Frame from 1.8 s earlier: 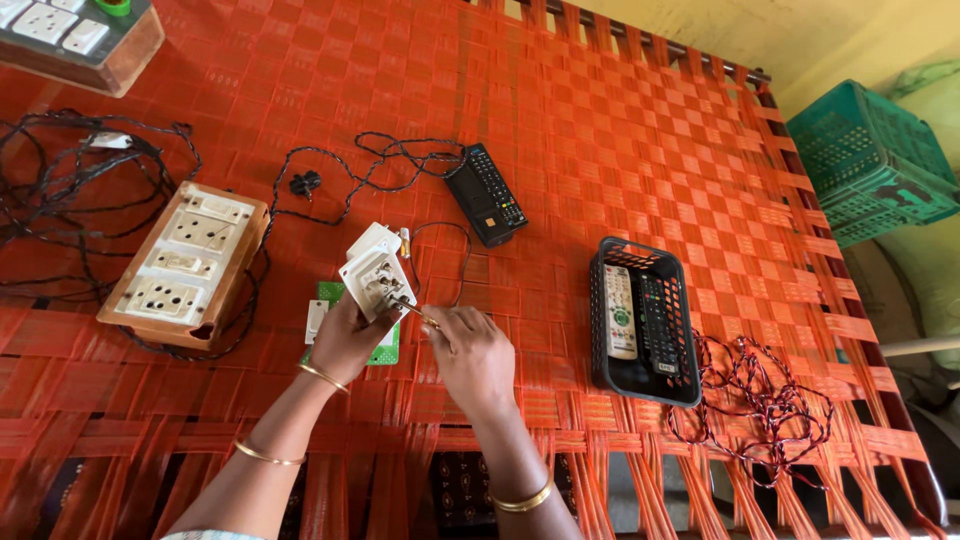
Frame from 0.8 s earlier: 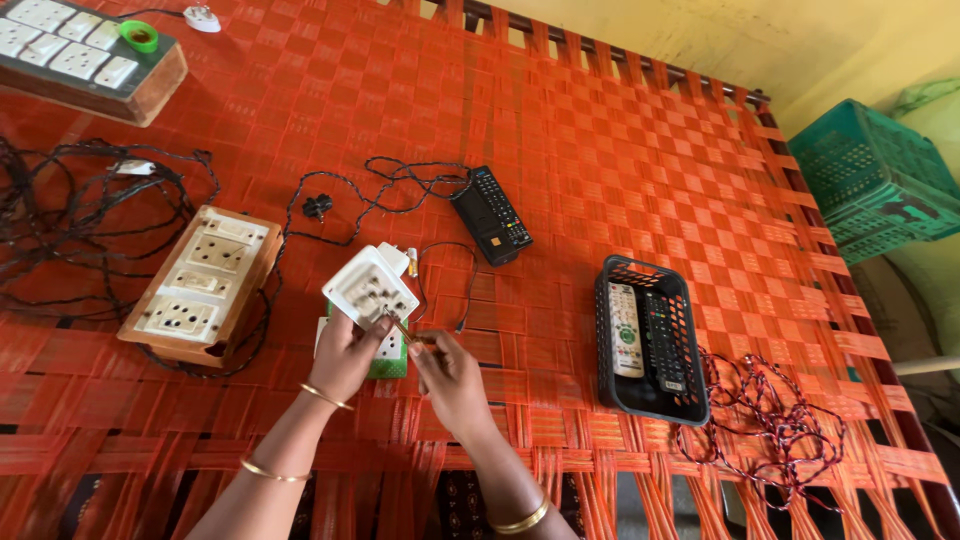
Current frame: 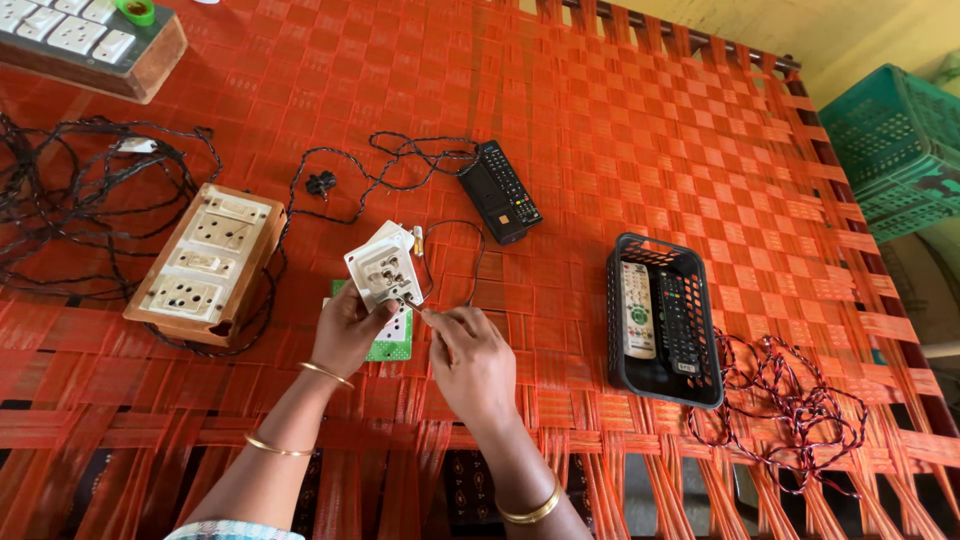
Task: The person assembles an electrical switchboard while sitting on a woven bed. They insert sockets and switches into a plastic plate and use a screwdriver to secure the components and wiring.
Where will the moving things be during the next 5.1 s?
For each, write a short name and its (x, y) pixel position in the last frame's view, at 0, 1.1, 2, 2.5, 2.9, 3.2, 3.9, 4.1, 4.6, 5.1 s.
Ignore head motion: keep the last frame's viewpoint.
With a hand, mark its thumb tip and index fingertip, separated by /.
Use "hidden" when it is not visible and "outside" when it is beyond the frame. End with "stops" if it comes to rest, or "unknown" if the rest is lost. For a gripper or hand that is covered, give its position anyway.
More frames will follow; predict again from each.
white switch and socket plate: (384, 274) (395, 280) (411, 293) (445, 332) (400, 296) (395, 417) (420, 407) (405, 393) (399, 388) (441, 335)
yellow-handled screwdriver: (423, 314) (426, 319) (434, 330) (456, 386) (468, 410) (498, 414) (484, 399) (468, 409) (493, 380) (499, 313)
left hand: (393, 304)/(391, 291) (401, 309)/(395, 293) (393, 319)/(395, 288) (425, 346)/(441, 316) (401, 325)/(398, 290) (362, 417)/(404, 415) (376, 410)/(400, 389) (389, 414)/(381, 360) (369, 384)/(387, 333) (379, 300)/(400, 291)
right hand: (439, 334)/(428, 313) (425, 327)/(427, 314) (439, 334)/(432, 326) (469, 372)/(444, 373) (484, 403)/(457, 397) (478, 429)/(488, 393) (473, 407)/(473, 413) (455, 427)/(457, 419) (486, 380)/(469, 370) (490, 315)/(480, 301)

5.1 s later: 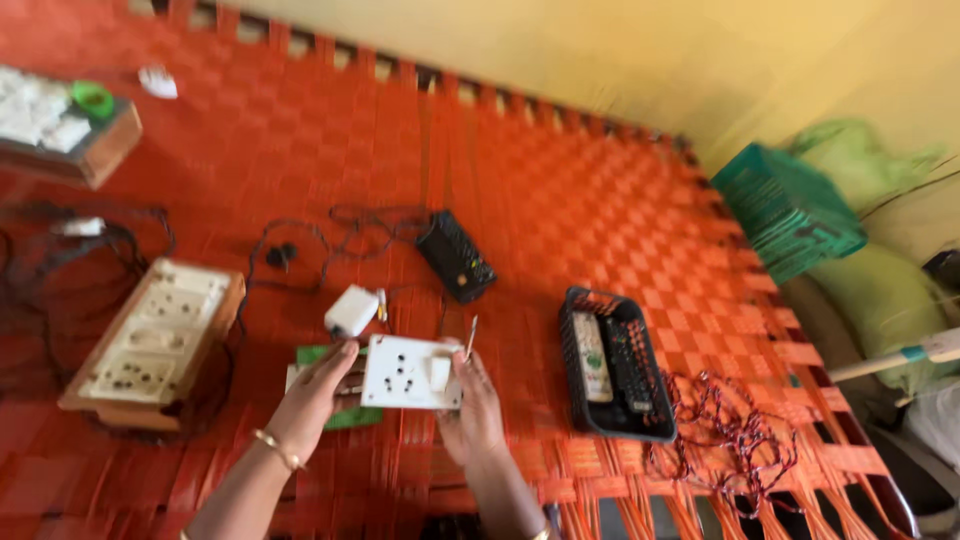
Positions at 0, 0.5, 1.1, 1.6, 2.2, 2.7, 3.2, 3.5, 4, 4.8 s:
white switch and socket plate: (413, 374) (406, 360) (396, 365) (370, 386) (318, 384) (353, 394) (361, 390) (362, 389) (381, 382) (304, 378)
yellow-handled screwdriver: (468, 348) (465, 334) (438, 352) (429, 396) (377, 456) (400, 418) (408, 403) (418, 397) (415, 393) (412, 364)
left hand: (350, 343)/(368, 334) (377, 348)/(387, 337) (364, 356)/(376, 339) (344, 387)/(334, 344) (281, 353)/(321, 323) (323, 366)/(354, 333) (344, 371)/(361, 335) (352, 375)/(366, 338) (391, 403)/(382, 347) (295, 351)/(303, 321)
right hand: (460, 350)/(449, 337) (459, 343)/(443, 329) (441, 349)/(421, 348) (387, 408)/(401, 377) (377, 431)/(354, 406) (377, 406)/(381, 379) (390, 396)/(395, 381) (395, 385)/(398, 369) (406, 388)/(403, 387) (419, 383)/(413, 357)

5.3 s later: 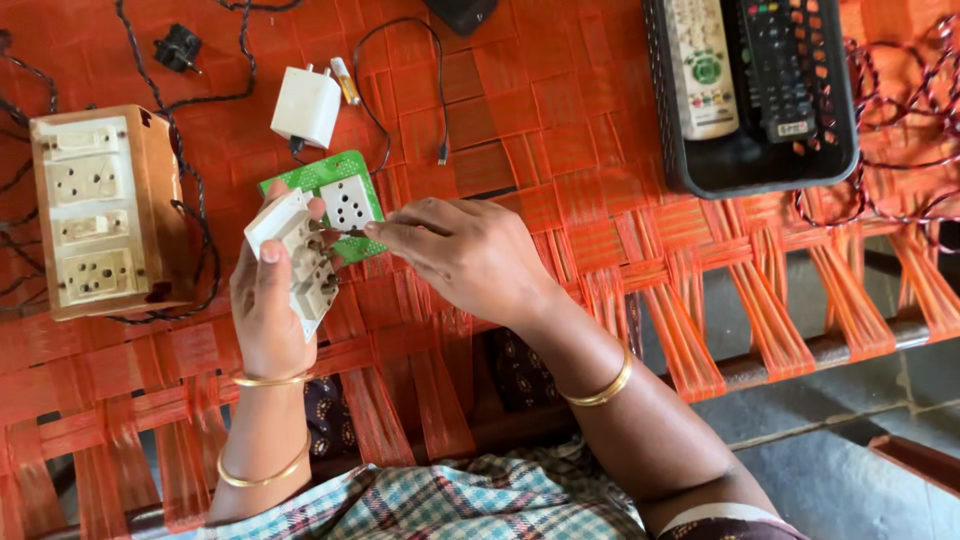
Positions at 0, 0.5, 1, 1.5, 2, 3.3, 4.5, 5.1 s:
white switch and socket plate: (297, 261) (301, 270) (305, 269) (308, 269) (306, 266) (283, 268) (283, 265) (274, 271)
yellow-handled screwdriver: (367, 233) (374, 241) (372, 243) (372, 243) (377, 246) (355, 258) (359, 267) (360, 254)
left hand: (267, 245)/(280, 188) (276, 254)/(286, 199) (282, 255)/(290, 200) (289, 258)/(296, 199) (294, 255)/(296, 200) (242, 245)/(269, 193) (264, 262)/(270, 196) (230, 250)/(265, 194)
right hand: (397, 249)/(374, 227) (403, 255)/(380, 236) (400, 262)/(379, 238) (400, 260)/(381, 238) (400, 262)/(384, 238) (378, 277)/(359, 250) (368, 284)/(371, 262) (398, 274)/(359, 253)

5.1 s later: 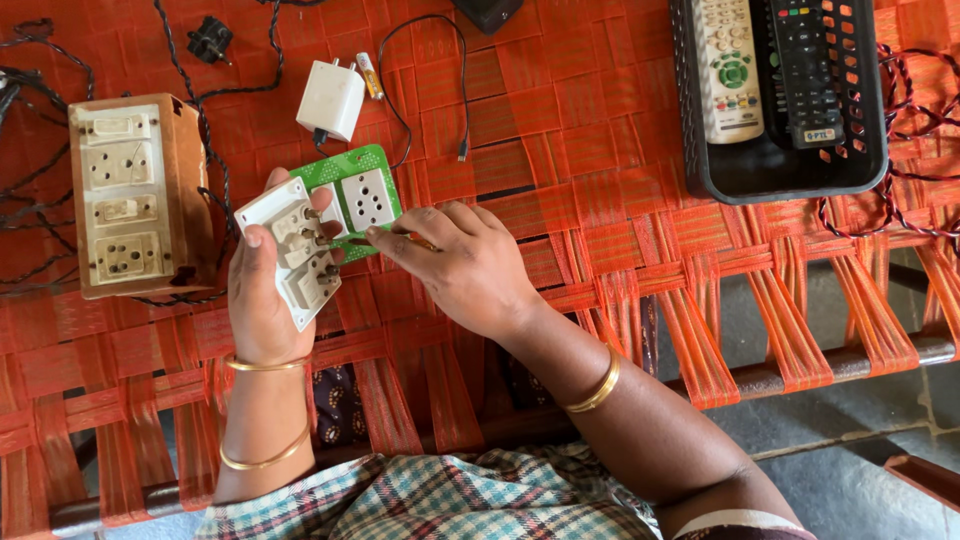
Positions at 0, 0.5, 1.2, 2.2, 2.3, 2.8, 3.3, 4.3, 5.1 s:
white switch and socket plate: (290, 252) (297, 252) (299, 250) (277, 250) (279, 250) (291, 252) (298, 245) (304, 239) (362, 271)
yellow-handled screwdriver: (375, 235) (381, 237) (370, 251) (356, 261) (358, 261) (362, 282) (371, 288) (363, 272) (442, 150)
left hand: (245, 231)/(281, 174) (258, 232)/(288, 177) (275, 233)/(288, 179) (214, 226)/(266, 177) (217, 229)/(268, 178) (269, 238)/(280, 177) (284, 251)/(288, 178) (293, 232)/(287, 175) (325, 230)/(358, 249)
right hand: (414, 256)/(373, 235) (413, 258)/(376, 239) (393, 274)/(376, 242) (396, 280)/(356, 260) (396, 280)/(356, 260) (378, 300)/(363, 270) (387, 293)/(367, 285) (386, 291)/(363, 269) (463, 171)/(454, 140)

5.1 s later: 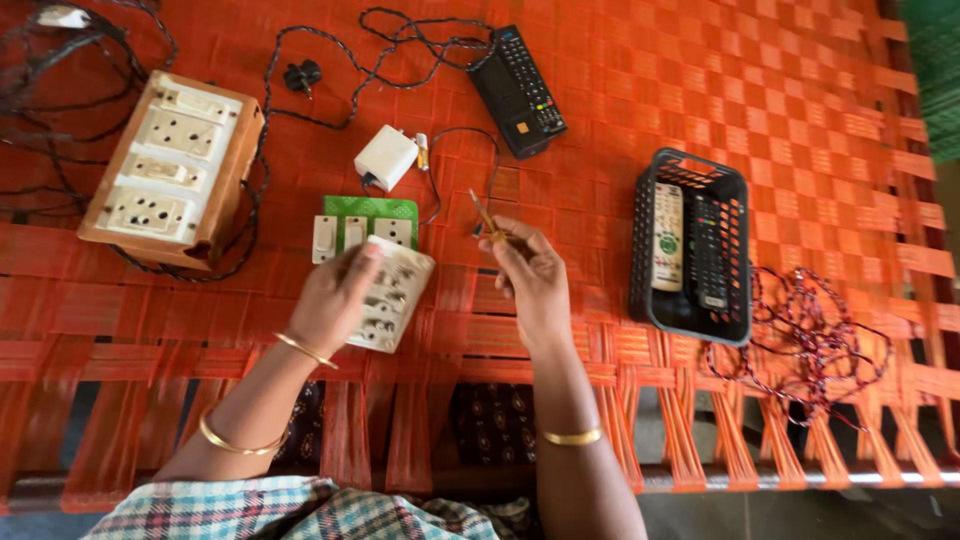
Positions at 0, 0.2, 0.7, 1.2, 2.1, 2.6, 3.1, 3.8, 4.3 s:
white switch and socket plate: (389, 294) (417, 321) (420, 317) (445, 302) (442, 283) stops
yellow-handled screwdriver: (490, 226) (498, 222) (516, 237) (537, 253) (476, 270) (390, 208) (394, 222) (415, 245) (424, 254)
left hand: (372, 252)/(378, 278) (413, 276)/(419, 270) (432, 321)/(401, 272) (454, 367)/(455, 266) (459, 291)/(470, 258) (399, 219)/(395, 199) (399, 227)/(388, 207) (425, 251)/(421, 221) (436, 261)/(439, 230)
right hand: (503, 245)/(498, 224) (506, 236)/(499, 219) (525, 254)/(529, 240) (531, 257)/(535, 238) (462, 285)/(468, 274) (426, 348)/(478, 243) (440, 327)/(508, 235) (458, 317)/(498, 263) (459, 316)/(498, 263)

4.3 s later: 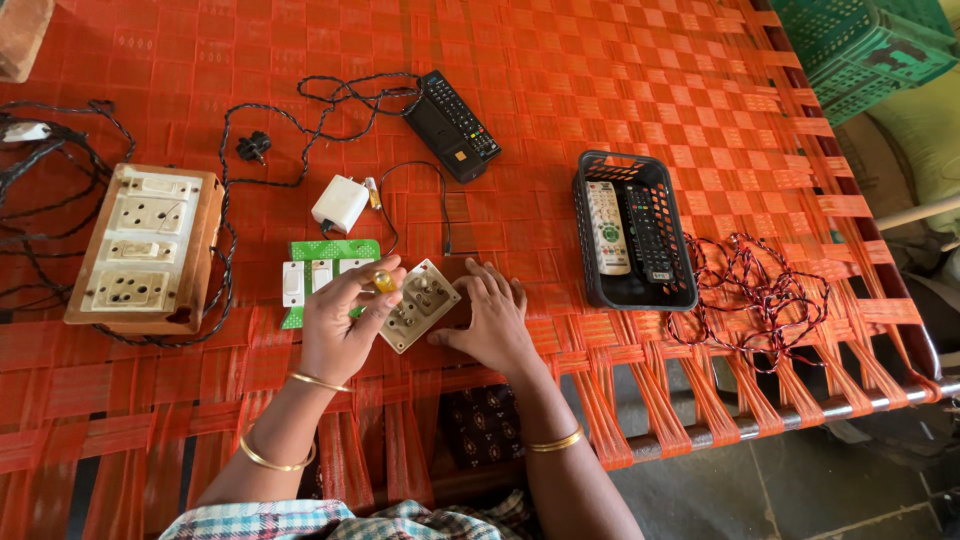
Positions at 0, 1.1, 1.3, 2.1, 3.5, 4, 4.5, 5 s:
yellow-handled screwdriver: (386, 287) (392, 287) (392, 287) (399, 290) (411, 286) (423, 280) (420, 292) (424, 298)
left hand: (398, 291)/(396, 263) (400, 294)/(407, 257) (400, 295)/(407, 257) (413, 303)/(409, 278) (412, 297)/(411, 272) (412, 294)/(416, 259) (423, 304)/(410, 271) (423, 308)/(415, 280)
right hand: (432, 340)/(459, 285) (431, 339)/(459, 285) (431, 339)/(460, 284) (432, 338)/(459, 283) (419, 311)/(412, 279) (420, 304)/(421, 289) (419, 316)/(406, 291) (420, 318)/(413, 297)

